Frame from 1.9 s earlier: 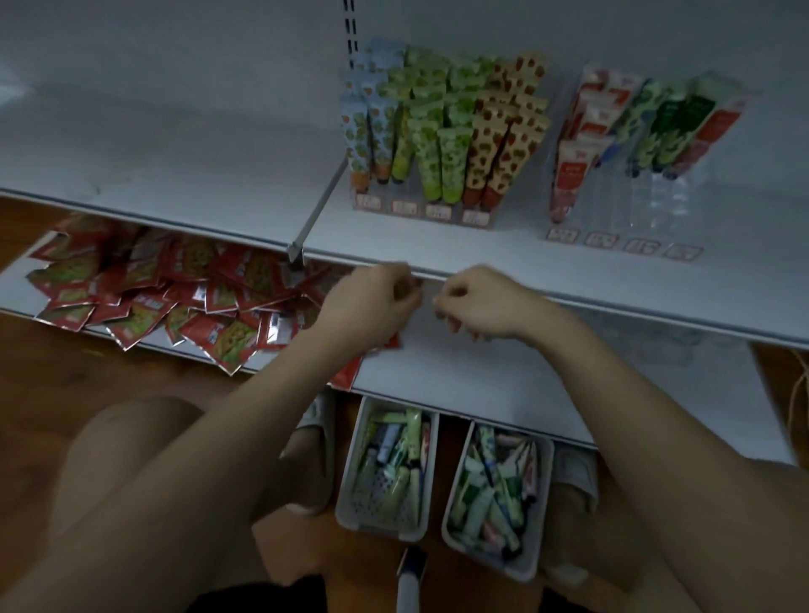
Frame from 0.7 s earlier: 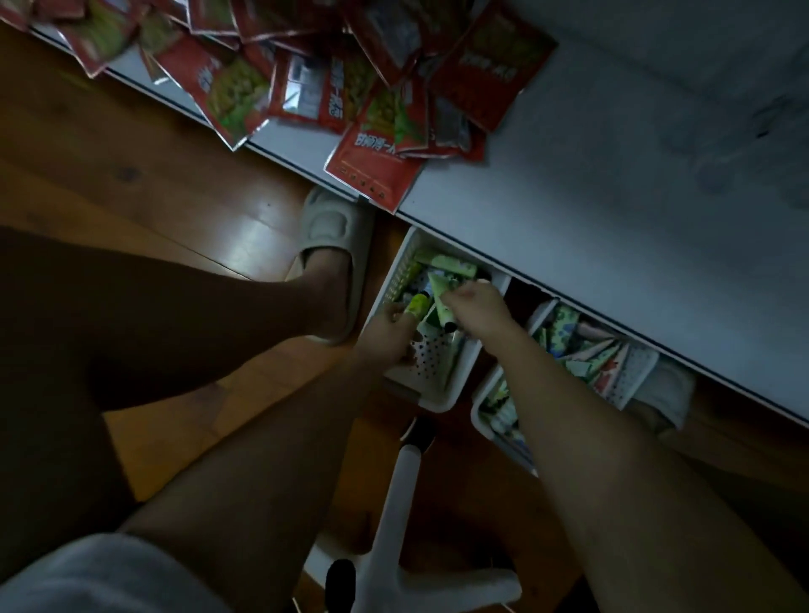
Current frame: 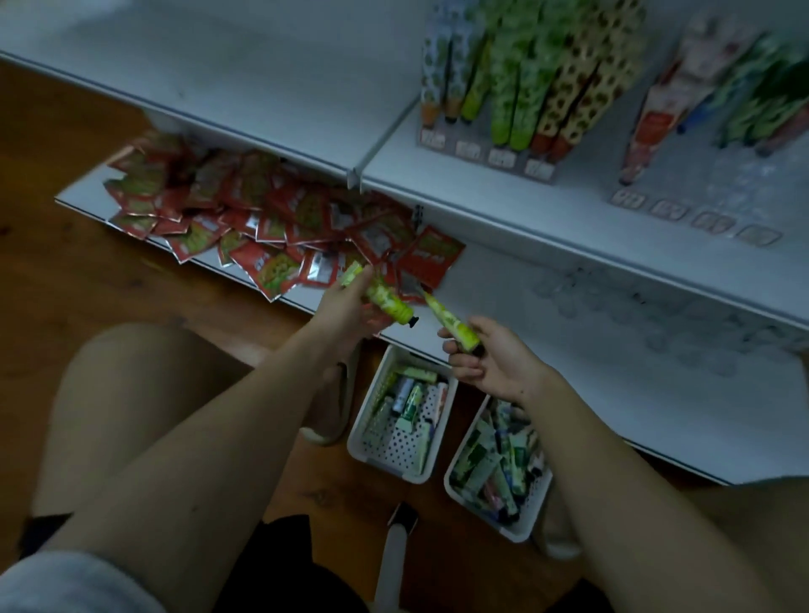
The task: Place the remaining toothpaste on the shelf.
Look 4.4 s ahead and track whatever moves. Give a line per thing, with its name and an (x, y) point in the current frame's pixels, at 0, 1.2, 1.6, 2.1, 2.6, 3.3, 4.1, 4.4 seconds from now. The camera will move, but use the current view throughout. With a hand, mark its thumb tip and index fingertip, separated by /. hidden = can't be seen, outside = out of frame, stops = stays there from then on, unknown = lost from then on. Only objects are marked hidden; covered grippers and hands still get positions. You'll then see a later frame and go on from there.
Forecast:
yellow-green tube with black cap: (383, 298) (380, 414) (366, 409) (395, 295) (403, 146) (418, 123) (440, 140) (440, 140)
yellow-green tube with black cap: (453, 324) (392, 428) (382, 407) (417, 291) (425, 158) (427, 134) (443, 149) (443, 148)
yellow-green tube with black cap: (418, 374) (408, 374) (414, 385) (453, 301) (513, 165) (477, 57) (464, 93) (465, 93)
left hand: (375, 269)/(384, 280) (403, 414)/(399, 410) (390, 391)/(393, 397) (433, 285)/(444, 284) (443, 175)/(447, 150) (418, 155)/(426, 139) (419, 162)/(453, 124) (419, 160)/(447, 132)
right hand: (464, 322)/(442, 334) (416, 381)/(418, 375) (410, 384)/(414, 386) (449, 286)/(443, 275) (527, 147)/(522, 145) (478, 20)/outside (465, 52)/(464, 46) (467, 55)/(462, 41)

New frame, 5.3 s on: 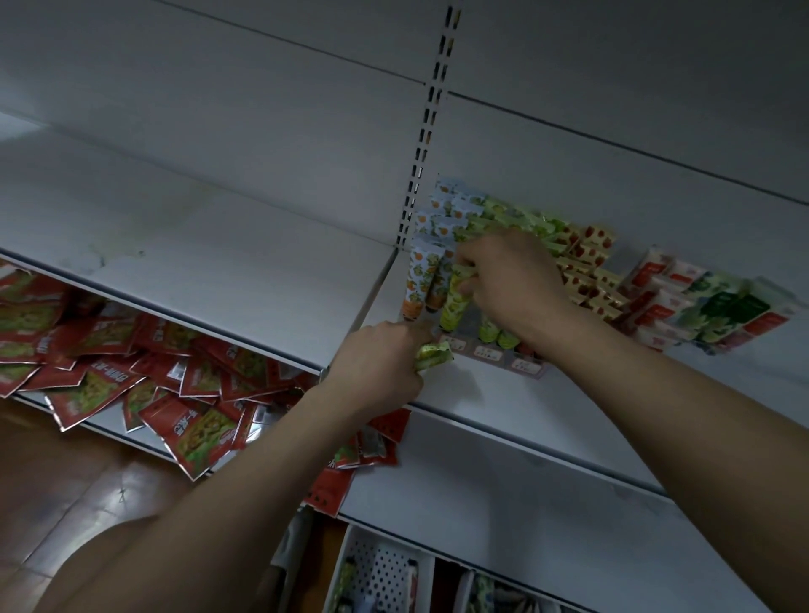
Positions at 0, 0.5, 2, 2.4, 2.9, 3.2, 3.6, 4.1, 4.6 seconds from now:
yellow-green tube with black cap: (431, 350) (422, 320) (452, 243) (484, 240) (474, 233) (473, 236) (473, 233) (467, 235) (466, 235)
yellow-green tube with black cap: (435, 360) (433, 328) (575, 212) (596, 296) (600, 309) (587, 288) (608, 292) (582, 205) (547, 181)
left hand: (410, 373)/(438, 332) (436, 349)/(434, 336) (473, 246)/(471, 234) (505, 252)/(495, 239) (491, 239)/(485, 236) (491, 246)/(481, 244) (497, 239)/(482, 244) (486, 246)/(477, 244) (487, 245)/(475, 246)
right hand: (469, 272)/(465, 268) (467, 260)/(464, 240) (588, 161)/(580, 167) (523, 250)/(521, 249) (512, 269)/(508, 269) (504, 236)/(500, 232) (529, 249)/(527, 249) (566, 142)/(558, 150) (558, 152)/(554, 142)

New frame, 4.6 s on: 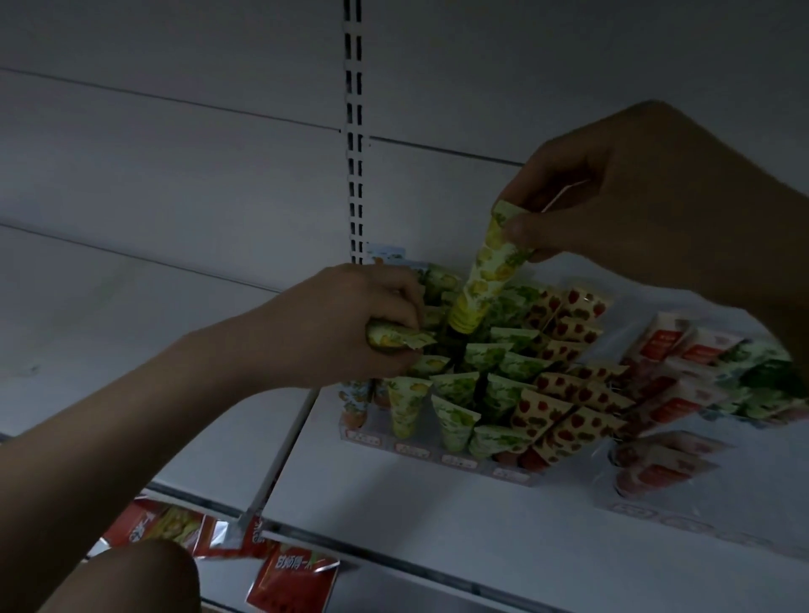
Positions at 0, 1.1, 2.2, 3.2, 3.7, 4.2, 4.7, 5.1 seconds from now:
yellow-green tube with black cap: (397, 336) (400, 334) (517, 290) (534, 293) (535, 308) (469, 326) (504, 320) (464, 366)
yellow-green tube with black cap: (488, 270) (436, 292) hidden hidden hidden hidden hidden hidden
left hand: (423, 352)/(414, 345) (425, 354)/(414, 343) (412, 355)/(432, 355) (472, 384)/(463, 379) (461, 405)/(468, 406) (461, 426)/(464, 409) (445, 428)/(417, 367) (428, 411)/(417, 363)
right hand: (497, 228)/(490, 217) (462, 314)/(452, 324) (584, 224)/(586, 220) (581, 225)/(587, 238) (581, 238)/(589, 250) (506, 258)/(515, 275) (528, 209)/(545, 220) (443, 382)/(454, 363)

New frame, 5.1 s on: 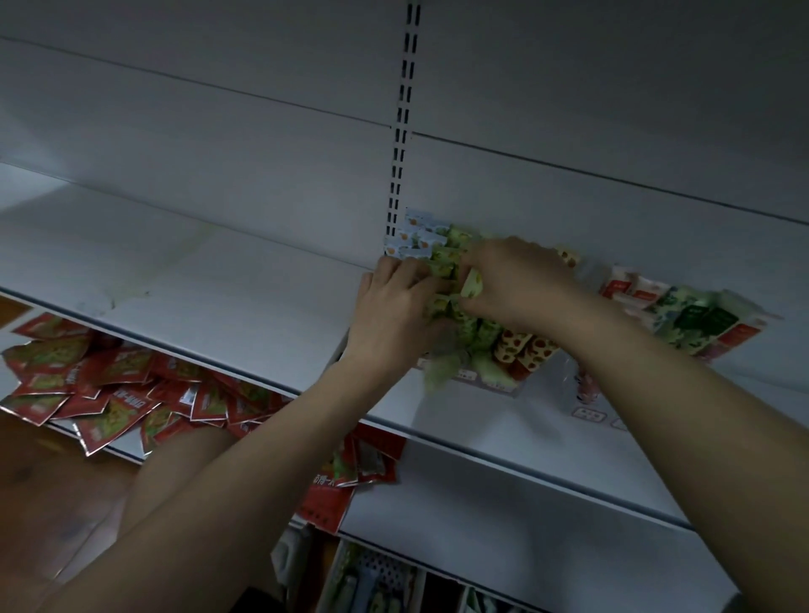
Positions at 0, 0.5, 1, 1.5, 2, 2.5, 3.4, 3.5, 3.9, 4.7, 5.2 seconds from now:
yellow-green tube with black cap: (473, 286) (484, 288) (484, 277) (496, 294) (455, 306) (451, 312) stops
left hand: (445, 323)/(439, 290) (445, 291)/(450, 284) (441, 293)/(442, 291) (435, 292)/(439, 291) (425, 291)/(431, 293) (423, 290)/(432, 291) (423, 286)/(430, 290) (424, 286)/(431, 290) (426, 290)/(433, 291) (419, 305)/(432, 298) (428, 306)/(431, 299)
right hand: (458, 294)/(466, 284) (473, 296)/(472, 280) (478, 289)/(482, 276) (488, 228)/(476, 239) (477, 289)/(471, 295) (489, 341)/(469, 318) (485, 293)/(466, 298) (483, 290)/(476, 297) (478, 298)/(474, 291) (480, 275)/(474, 277) (464, 286)/(465, 298)

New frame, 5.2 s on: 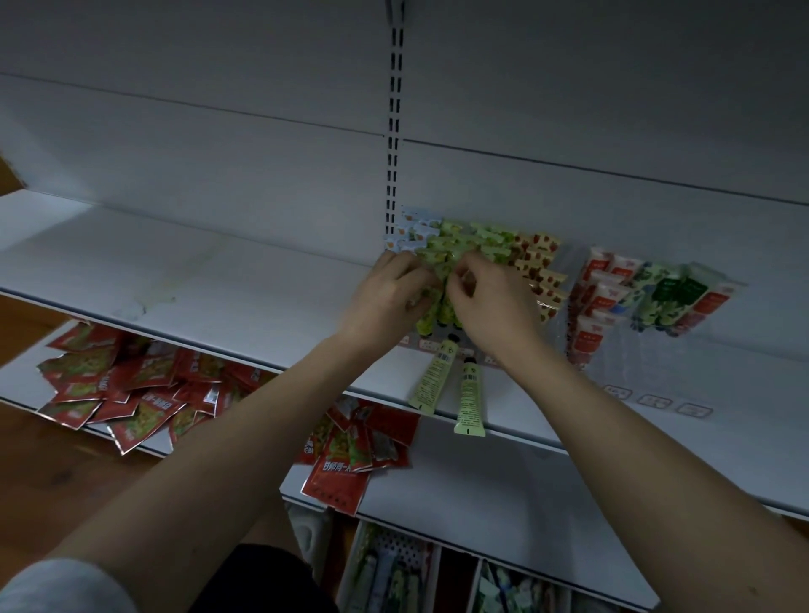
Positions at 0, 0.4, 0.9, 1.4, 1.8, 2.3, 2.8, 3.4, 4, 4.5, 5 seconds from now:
pale green tube with black cap: (434, 375) (433, 378) (468, 379) (454, 385) stops
pale green tube with black cap: (470, 398) (469, 404) (504, 400) (526, 409) stops
light blue and orange patterned tube: (380, 580) (380, 580) (380, 580) (380, 580) (380, 580) (380, 580) (383, 571) (401, 549) (432, 510) (462, 393) (463, 378)
left hand: (425, 291)/(428, 285) (432, 349)/(418, 337) (446, 389)/(455, 372) (454, 419)/(451, 418) (398, 531)/(381, 550) outside (380, 599)/(372, 588) (391, 591)/(393, 574) (405, 552)/(418, 533) (407, 357)/(397, 353) (436, 320)/(424, 335)
right hand: (455, 271)/(456, 281) (463, 356)/(485, 371) (525, 411)/(521, 394) (486, 426)/(492, 446) (437, 558)/(443, 579) (407, 611)/(420, 577) outside (418, 582)/(408, 593) (449, 498)/(439, 508) (478, 368)/(468, 381) (475, 351)/(478, 374)

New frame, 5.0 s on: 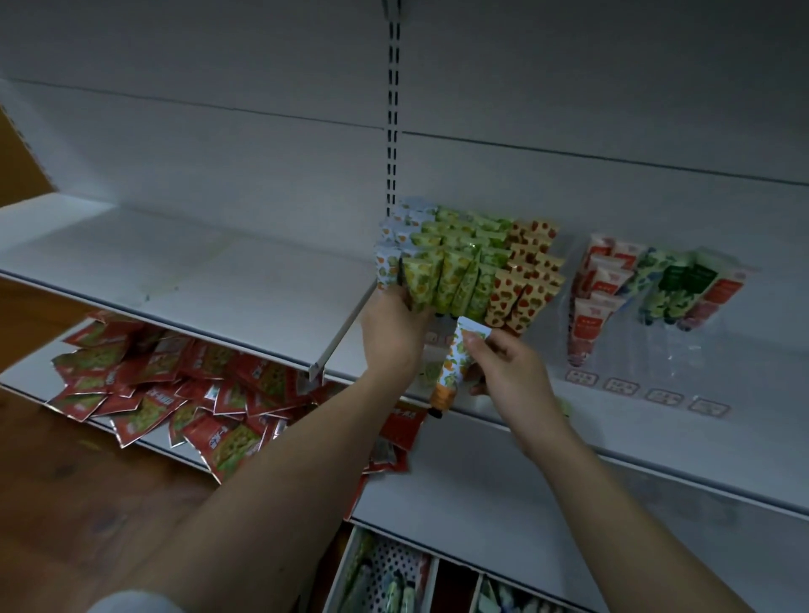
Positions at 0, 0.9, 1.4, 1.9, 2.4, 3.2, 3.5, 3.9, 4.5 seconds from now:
light blue and orange patterned tube: (456, 364) (457, 324) (410, 272) (406, 289) (412, 288) (412, 282) (413, 281) (413, 288) (413, 288)
light blue and orange patterned tube: (388, 269) (388, 269) (388, 269) (388, 269) (388, 269) (386, 288) (390, 275) (396, 286) (393, 281)
left hand: (430, 306)/(417, 320) (431, 310)/(417, 296) (398, 310)/(375, 290) (394, 318)/(383, 297) (398, 323)/(383, 297) (399, 296)/(386, 286) (403, 294)/(376, 279) (394, 316)/(391, 296) (394, 318)/(375, 299)
right hand: (466, 332)/(471, 359) (460, 292)/(470, 319) (414, 251)/(414, 240) (402, 272)/(408, 262) (431, 264)/(425, 261) (430, 259)/(422, 250) (429, 254)/(424, 251) (432, 258)/(423, 255) (425, 259)/(420, 245)

